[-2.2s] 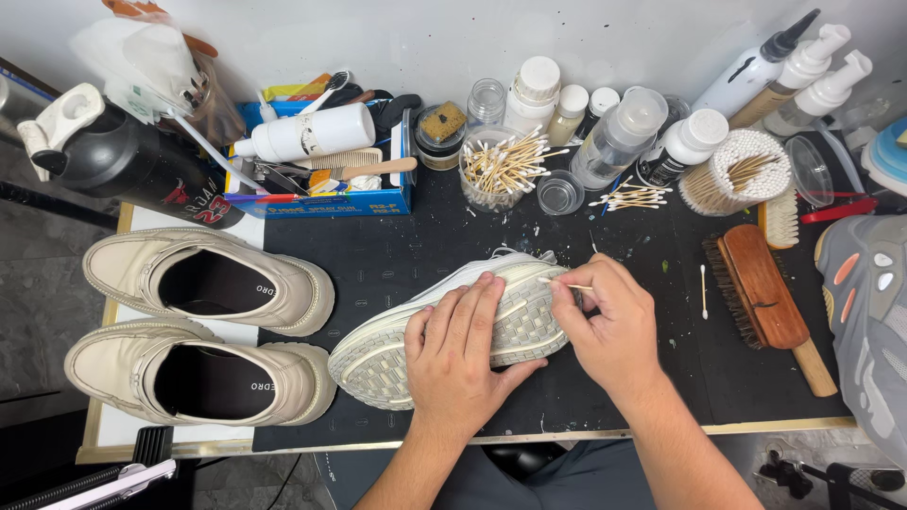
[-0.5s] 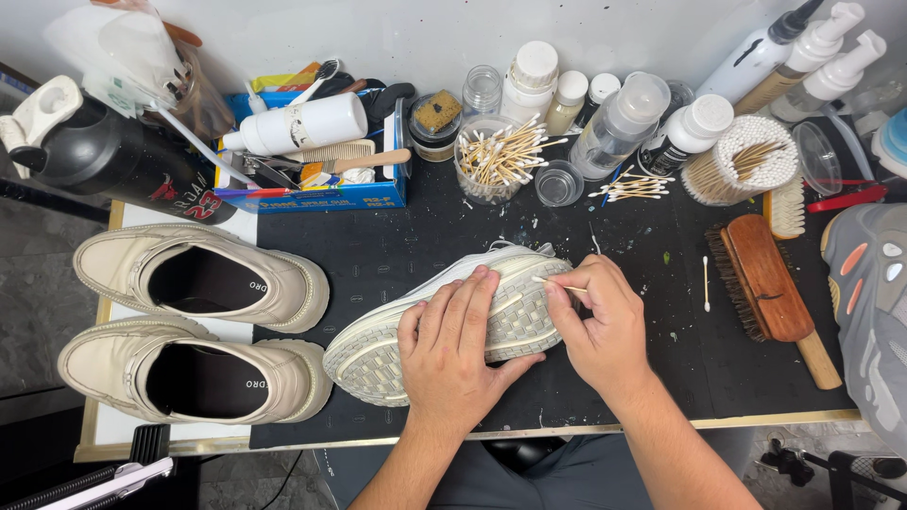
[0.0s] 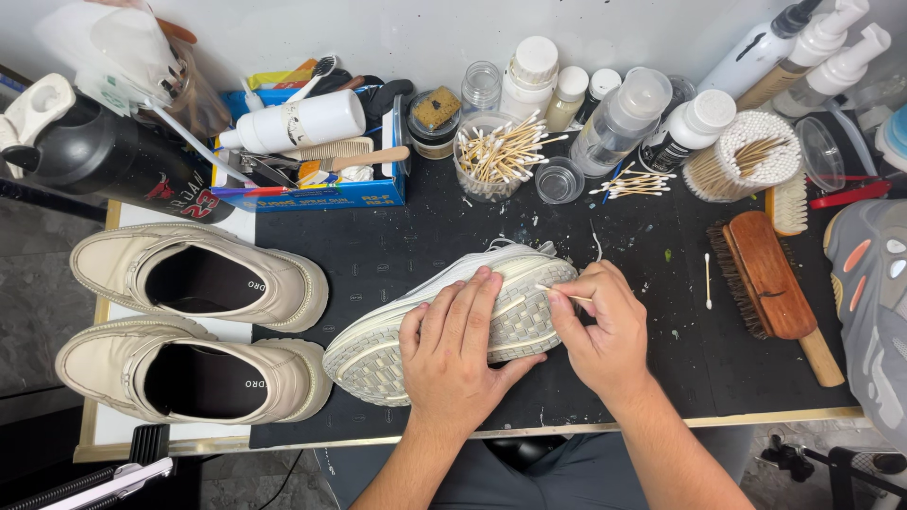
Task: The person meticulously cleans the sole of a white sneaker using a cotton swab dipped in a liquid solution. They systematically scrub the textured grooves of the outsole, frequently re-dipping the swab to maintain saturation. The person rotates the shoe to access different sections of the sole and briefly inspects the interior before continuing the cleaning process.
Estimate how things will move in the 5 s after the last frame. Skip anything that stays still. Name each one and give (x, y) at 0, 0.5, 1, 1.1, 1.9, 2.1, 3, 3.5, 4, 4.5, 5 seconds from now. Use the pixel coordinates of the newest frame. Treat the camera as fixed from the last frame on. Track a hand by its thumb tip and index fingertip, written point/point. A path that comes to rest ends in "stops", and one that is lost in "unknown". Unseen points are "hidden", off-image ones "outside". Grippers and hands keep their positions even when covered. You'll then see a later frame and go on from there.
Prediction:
wooden cotton swab: (565, 293) (566, 288) (562, 291) (554, 298) (587, 250) (572, 218) hidden hidden hidden hidden hidden
wooden cotton swab: hidden hidden hidden hidden hidden hidden (638, 189) (623, 257) (535, 263) (597, 231) (611, 186)
left hand: (548, 357)/(490, 276) (547, 356)/(487, 275) (546, 355)/(486, 274) (547, 355)/(490, 274) (546, 354)/(494, 284) (545, 355)/(497, 286) (528, 372)/(508, 307) (513, 361)/(503, 338) outside outside (505, 317)/(474, 263)
right hand: (551, 292)/(560, 291) (550, 288)/(563, 288) (548, 288)/(557, 290) (539, 297)/(548, 296) (587, 255)/(579, 249) (577, 224)/(571, 214) (633, 200)/(638, 197) (628, 263)/(638, 263) (539, 273)/(540, 266) (580, 256)/(582, 232) (611, 185)/(603, 176)

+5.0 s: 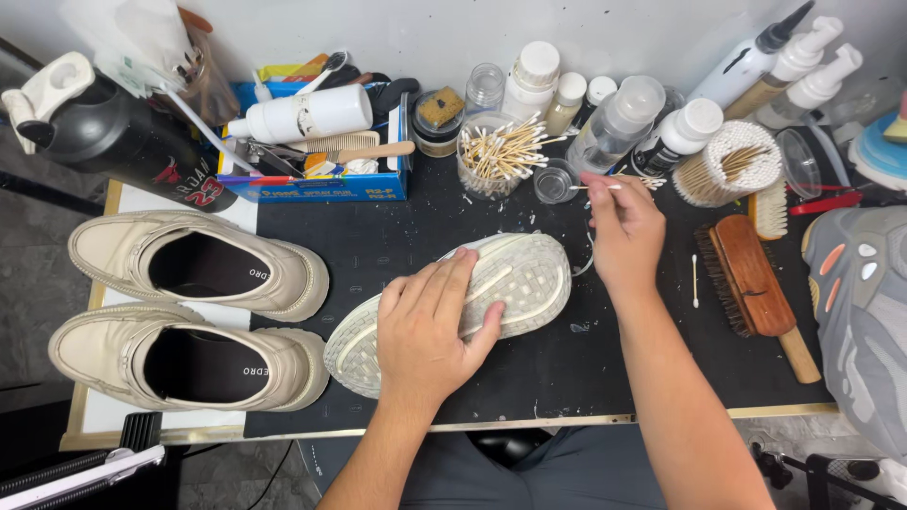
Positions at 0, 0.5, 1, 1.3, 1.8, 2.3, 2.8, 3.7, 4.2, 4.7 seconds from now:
wooden cotton swab: (595, 187) (578, 179) (587, 180) (577, 246) (551, 259) stops
left hand: (495, 305)/(467, 252) (511, 309)/(489, 265) (504, 298)/(482, 257) stops
right hand: (595, 186)/(587, 178) (560, 177)/(563, 167) (581, 179)/(581, 167) (581, 245)/(582, 236) (550, 260)/(554, 251) (545, 262)/(553, 255) (544, 259)/(556, 250) (539, 259)/(554, 253) (534, 260)/(547, 256) (539, 256)/(554, 255)

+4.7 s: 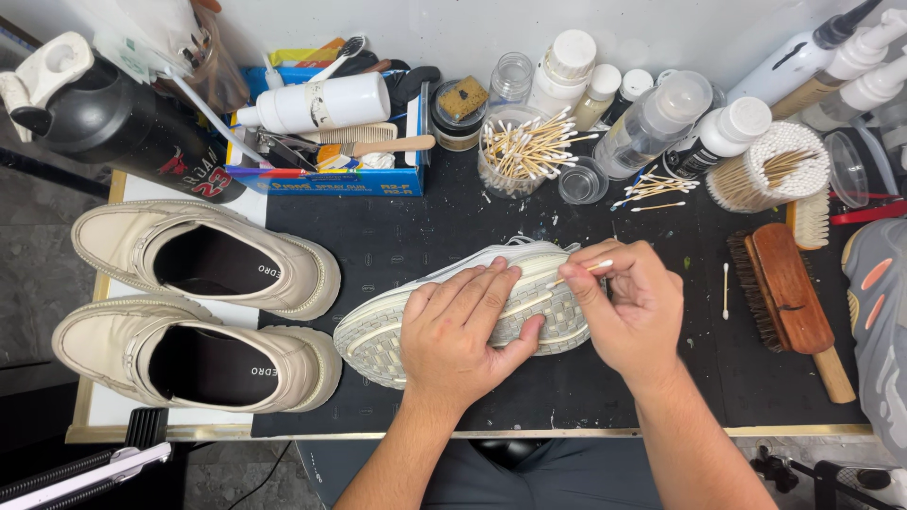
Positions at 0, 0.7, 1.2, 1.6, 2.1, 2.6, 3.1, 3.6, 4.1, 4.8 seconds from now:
right hand: (575, 267)/(592, 267) (578, 277)/(592, 263) (563, 277)/(573, 271) (561, 279)/(569, 274) (564, 271)/(578, 263) (562, 269)/(575, 261) (553, 271)/(565, 263) (561, 268)/(577, 255) (564, 278)/(585, 270) (566, 290)/(589, 280)

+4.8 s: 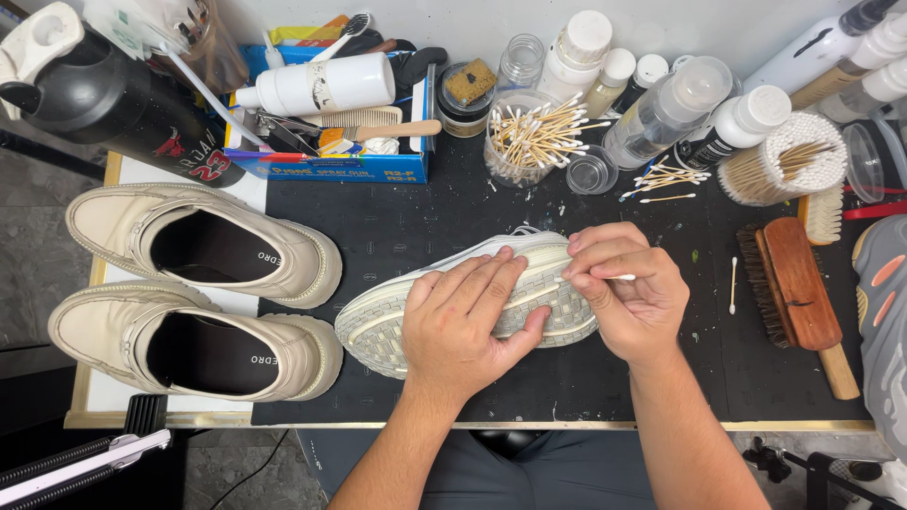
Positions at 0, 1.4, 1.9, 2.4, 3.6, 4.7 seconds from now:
wooden cotton swab: (597, 278) (581, 277) (567, 276) (590, 258) hidden hidden
wooden cotton swab: (667, 197) (667, 197) (667, 197) (667, 197) (670, 205) (620, 174)
right hand: (571, 279)/(596, 269) (549, 275)/(575, 268) (539, 276)/(559, 271) (574, 264)/(590, 245) (667, 212)/(672, 205) (612, 180)/(618, 167)

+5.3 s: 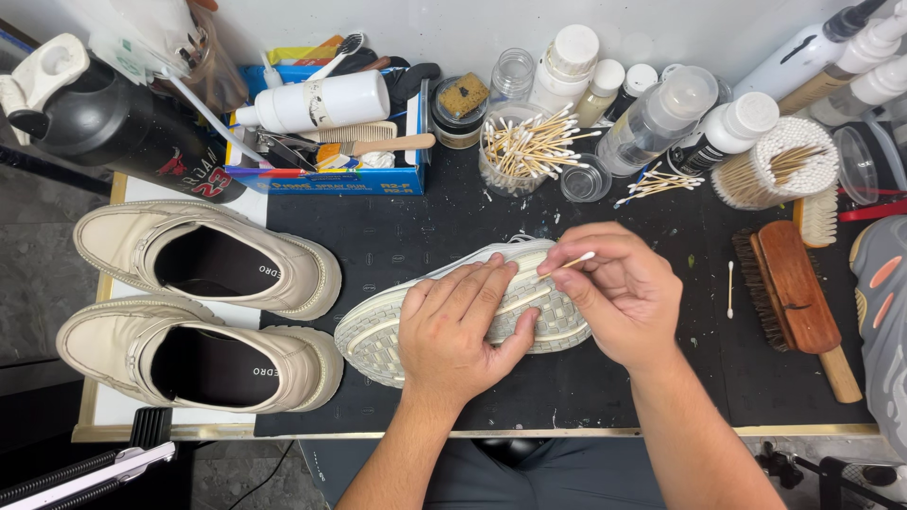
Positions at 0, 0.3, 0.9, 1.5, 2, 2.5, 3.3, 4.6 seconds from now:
wooden cotton swab: (567, 265) (561, 269) (557, 280) (563, 282) (571, 291) (563, 293) (556, 281) (578, 281)
right hand: (564, 275)/(570, 251) (555, 277)/(559, 250) (549, 283)/(555, 277) (549, 284)/(560, 276) (554, 289)/(578, 283) (548, 289)/(568, 286) (540, 280)/(557, 274) (556, 284)/(568, 276)

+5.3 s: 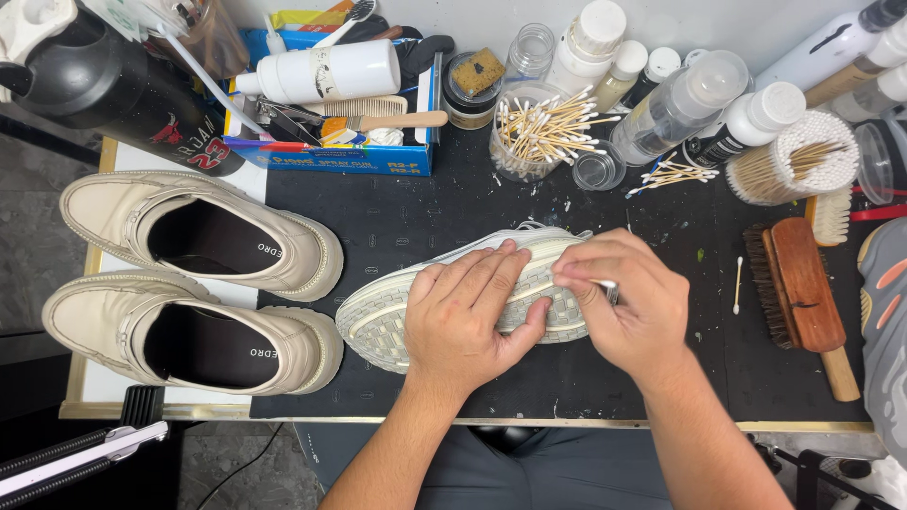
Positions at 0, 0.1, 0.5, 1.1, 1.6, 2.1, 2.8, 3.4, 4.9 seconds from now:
white sneaker: (468, 297) (466, 298) (463, 299) (463, 300) (464, 301) (464, 299) (465, 303) (482, 322) (521, 399)
wooden cotton swab: (584, 280) (579, 287) (579, 270) (579, 274) (576, 278) (571, 279) (578, 274) (608, 295) (673, 402)
left hand: (544, 296)/(523, 253) (543, 297)/(523, 252) (543, 297)/(520, 252) (543, 297)/(520, 252) (545, 297)/(521, 254) (543, 297)/(520, 249) (546, 301)/(525, 256) (503, 361)/(502, 271) (554, 437)/(529, 347)
right hand: (556, 273)/(569, 268) (554, 277)/(564, 274) (551, 268)/(563, 265) (551, 265)/(565, 268) (549, 267)/(563, 270) (542, 269)/(557, 269) (549, 266)/(563, 268) (584, 298)/(602, 290) (671, 397)/(679, 398)

